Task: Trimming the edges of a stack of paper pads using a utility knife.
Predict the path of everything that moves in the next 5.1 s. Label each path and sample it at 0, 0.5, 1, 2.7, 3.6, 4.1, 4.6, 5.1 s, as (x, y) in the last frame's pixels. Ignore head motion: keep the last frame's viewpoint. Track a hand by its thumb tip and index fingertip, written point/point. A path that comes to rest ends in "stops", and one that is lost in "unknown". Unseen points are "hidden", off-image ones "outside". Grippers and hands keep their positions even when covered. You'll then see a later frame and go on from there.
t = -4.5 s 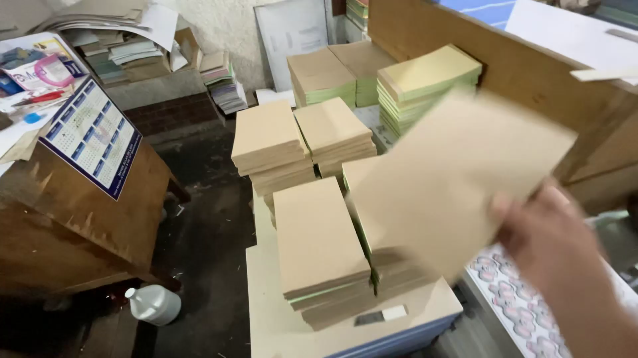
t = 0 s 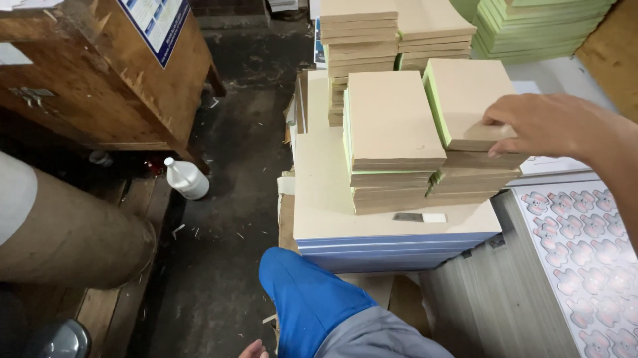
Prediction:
utility knife with white handle: (420, 218) (420, 218) (420, 218) hidden outside outside outside outside
brown-covered paper pad with green edge: (394, 117) (386, 120) (338, 166) outside (222, 348) (236, 341) (236, 339) (226, 340)
right hand: (492, 151)/(496, 124) (407, 170)/(406, 144) (421, 189)/(400, 176) (422, 295)/(412, 287) outside outside outside outside

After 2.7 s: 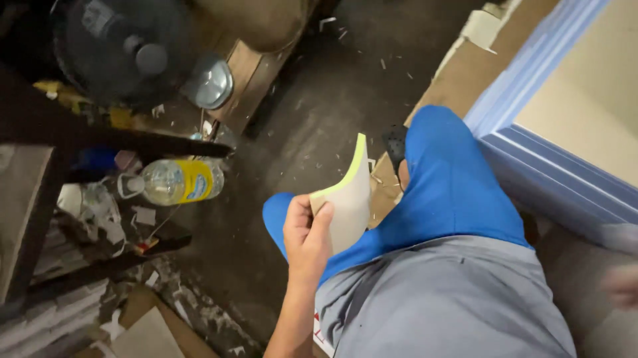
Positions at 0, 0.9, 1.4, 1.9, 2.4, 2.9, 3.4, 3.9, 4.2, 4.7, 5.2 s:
utility knife with white handle: hidden (378, 242) (374, 236) (380, 241) (375, 242) (373, 234) (369, 229) (389, 221) (385, 218) (390, 235) (380, 229)
brown-covered paper pad with green edge: (346, 197) (374, 184) (390, 187) (389, 185) (382, 180) (379, 174) (385, 174) (389, 182) (399, 188) stops
left hand: (327, 207)/(326, 199) (348, 219)/(341, 211) (353, 229)/(351, 213) (353, 227)/(344, 218) (359, 226)/(344, 215) (364, 220)/(348, 205) (366, 223)/(353, 207) (363, 224)/(356, 202) (371, 224)/(363, 208) (370, 228)/(366, 212) (367, 227)/(366, 207)
right hand: (617, 284)/(603, 265) (390, 247)/(377, 258) (386, 245)/(372, 258) (392, 250)/(375, 261) (387, 252)/(373, 259) (383, 249)/(366, 252) (377, 240)/(363, 249) (398, 233)/(383, 244) (397, 220)/(386, 241) (399, 239)/(387, 257) (392, 237)/(382, 255)

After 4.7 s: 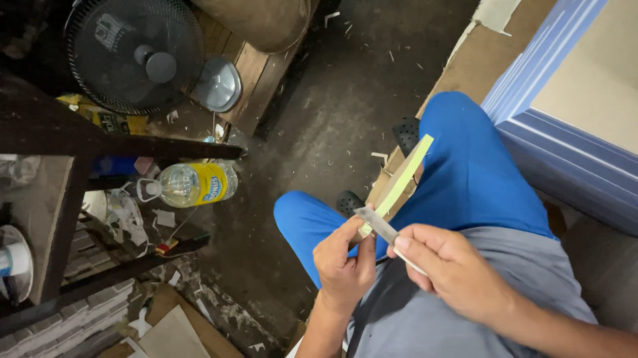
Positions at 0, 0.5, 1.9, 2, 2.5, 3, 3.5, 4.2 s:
utility knife with white handle: (391, 237) (381, 230) (401, 180) (404, 173) (378, 160) (369, 140) (343, 175) (379, 172)
brown-covered paper pad with green edge: (398, 187) (398, 188) (367, 211) (367, 213) (348, 229) (364, 215) (396, 249) (321, 190)
left hand: (371, 230)/(365, 215) (368, 229)/(364, 209) (356, 227)/(350, 215) (356, 227)/(348, 213) (326, 210)/(313, 178) (330, 203)/(318, 180) (333, 227)/(325, 214) (308, 221)/(303, 212)
right hand: (402, 240)/(391, 259) (394, 238)/(386, 256) (389, 199)/(408, 180) (392, 187)/(400, 172) (362, 188)/(354, 184) (360, 147)/(346, 161) (337, 191)/(337, 207) (396, 191)/(391, 197)

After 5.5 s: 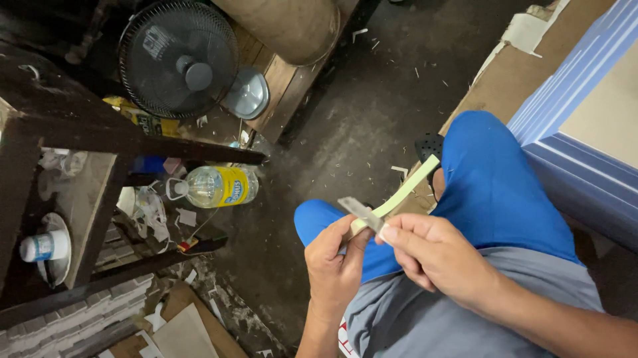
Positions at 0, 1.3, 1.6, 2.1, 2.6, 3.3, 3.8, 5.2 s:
utility knife with white handle: (373, 221) (377, 233) (387, 239) (381, 234) (389, 247) (380, 231) (381, 228) (406, 214)
brown-covered paper pad with green edge: (397, 197) (399, 198) (398, 197) (403, 193) (376, 184) (384, 186) (386, 187) (383, 197)
left hand: (365, 231)/(356, 217) (365, 233)/(363, 214) (371, 233)/(366, 213) (373, 232)/(368, 211) (358, 227)/(349, 209) (366, 228)/(352, 209) (375, 230)/(360, 210) (371, 229)/(368, 211)
right hand: (394, 233)/(385, 250) (397, 245)/(386, 262) (406, 252)/(392, 267) (397, 245)/(385, 259) (400, 256)/(384, 270) (389, 241)/(377, 255) (389, 240)/(376, 254) (393, 236)/(402, 216)

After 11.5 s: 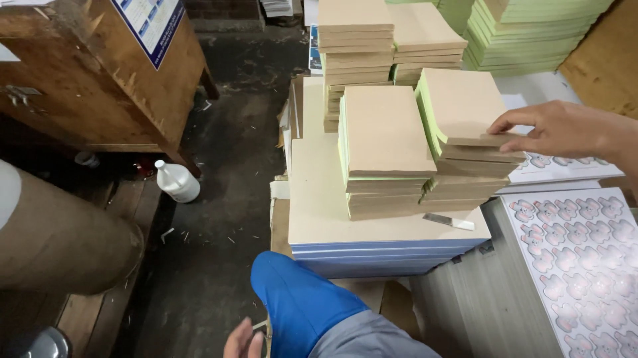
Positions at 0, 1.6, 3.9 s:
brown-covered paper pad with green edge: (467, 105) outside (214, 354)
left hand: (259, 331)/(249, 319) outside outside
right hand: (500, 150)/(495, 132) outside (372, 288)/(365, 286)

